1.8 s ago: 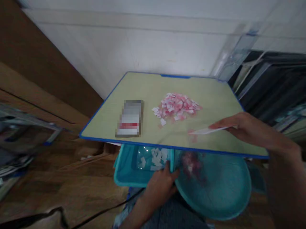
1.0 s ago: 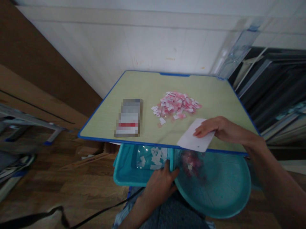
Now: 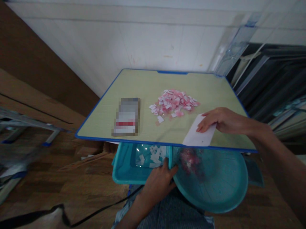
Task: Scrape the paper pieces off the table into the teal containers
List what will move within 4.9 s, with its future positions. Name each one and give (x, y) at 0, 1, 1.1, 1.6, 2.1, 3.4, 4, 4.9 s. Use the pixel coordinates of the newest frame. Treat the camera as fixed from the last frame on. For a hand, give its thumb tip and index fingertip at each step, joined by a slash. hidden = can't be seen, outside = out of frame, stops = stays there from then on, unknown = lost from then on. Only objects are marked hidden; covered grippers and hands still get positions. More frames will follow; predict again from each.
white plastic scraper: (200, 131) (207, 118) (206, 119) (208, 129) (210, 133) (217, 146) (211, 98) (208, 92)
right hand: (210, 126)/(201, 133) (209, 117)/(204, 115) (207, 118)/(203, 118) (208, 125)/(206, 126) (212, 131)/(208, 129) (227, 152)/(221, 149) (216, 99)/(217, 92) (214, 89)/(215, 88)

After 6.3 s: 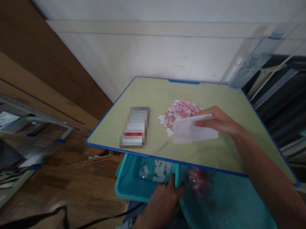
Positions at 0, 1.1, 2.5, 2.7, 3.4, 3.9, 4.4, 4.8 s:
white plastic scraper: (194, 129) (210, 136) (267, 189) (269, 193) (249, 196) (242, 137) (210, 121) (210, 122)
left hand: (176, 205)/(185, 188) (177, 201)/(184, 186) (178, 202)/(185, 185) (178, 202)/(185, 185) (179, 209)/(184, 192) (181, 209)/(185, 188) (178, 211)/(184, 192) (178, 210)/(185, 190)
right hand: (195, 125)/(195, 126) (213, 131)/(207, 129) (284, 201)/(283, 200) (284, 207)/(280, 204) (264, 213)/(254, 203) (250, 137)/(251, 134) (211, 115)/(214, 115) (213, 118)/(213, 118)

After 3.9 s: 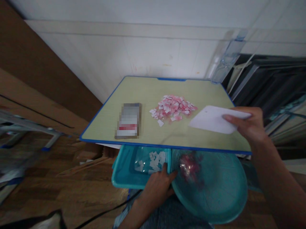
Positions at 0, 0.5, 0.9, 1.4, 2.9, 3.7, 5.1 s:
white plastic scraper: (217, 120) (194, 111) (194, 111) (200, 110) (202, 128) (202, 117) (205, 119)
right hand: (222, 118)/(223, 116) (193, 105)/(197, 106) (195, 107)/(196, 108) (203, 106)/(204, 107) (204, 123)/(202, 123) (205, 112)/(206, 112) (206, 113)/(207, 114)

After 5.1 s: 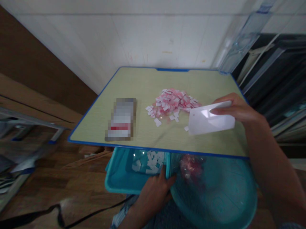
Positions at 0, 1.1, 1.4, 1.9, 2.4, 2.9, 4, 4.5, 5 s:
white plastic scraper: (210, 119) (219, 115) (218, 114) (216, 115) (217, 118) (214, 112) (204, 124) (205, 128) (206, 130)
right hand: (212, 112)/(213, 112) (220, 109)/(223, 109) (219, 108)/(222, 111) (218, 110)/(219, 110) (217, 112)/(218, 112) (215, 106)/(219, 109) (205, 117)/(202, 117) (207, 121)/(205, 121) (208, 124)/(208, 124)

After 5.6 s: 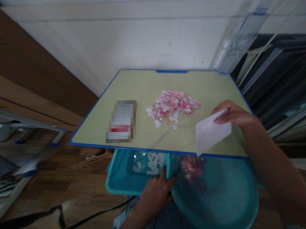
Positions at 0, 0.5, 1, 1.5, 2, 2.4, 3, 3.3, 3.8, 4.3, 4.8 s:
white plastic scraper: (212, 132) (213, 127) (212, 130) (213, 132) (201, 114) (194, 113) (198, 114) (199, 114) (198, 111) (198, 114) (198, 116)
right hand: (214, 123)/(212, 124) (212, 120)/(212, 121) (213, 124)/(212, 124) (215, 125)/(213, 125) (205, 109)/(207, 111) (197, 108)/(199, 110) (201, 107)/(203, 108) (201, 107)/(202, 107) (202, 105)/(202, 107) (200, 107)/(203, 109) (200, 110)/(203, 111)

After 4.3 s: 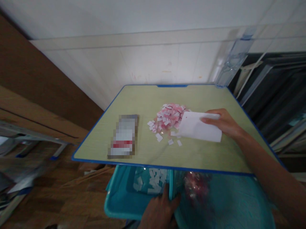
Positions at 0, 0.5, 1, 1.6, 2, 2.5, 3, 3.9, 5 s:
white plastic scraper: (199, 127) (200, 129) (206, 129) (205, 130) (204, 128) (201, 127) (201, 130) (196, 134) (191, 131)
right hand: (201, 120)/(204, 122) (201, 123)/(204, 124) (204, 122)/(210, 125) (203, 123)/(209, 125) (205, 122)/(209, 124) (202, 120)/(203, 121) (201, 123)/(203, 123) (195, 129)/(197, 131) (190, 125)/(194, 128)

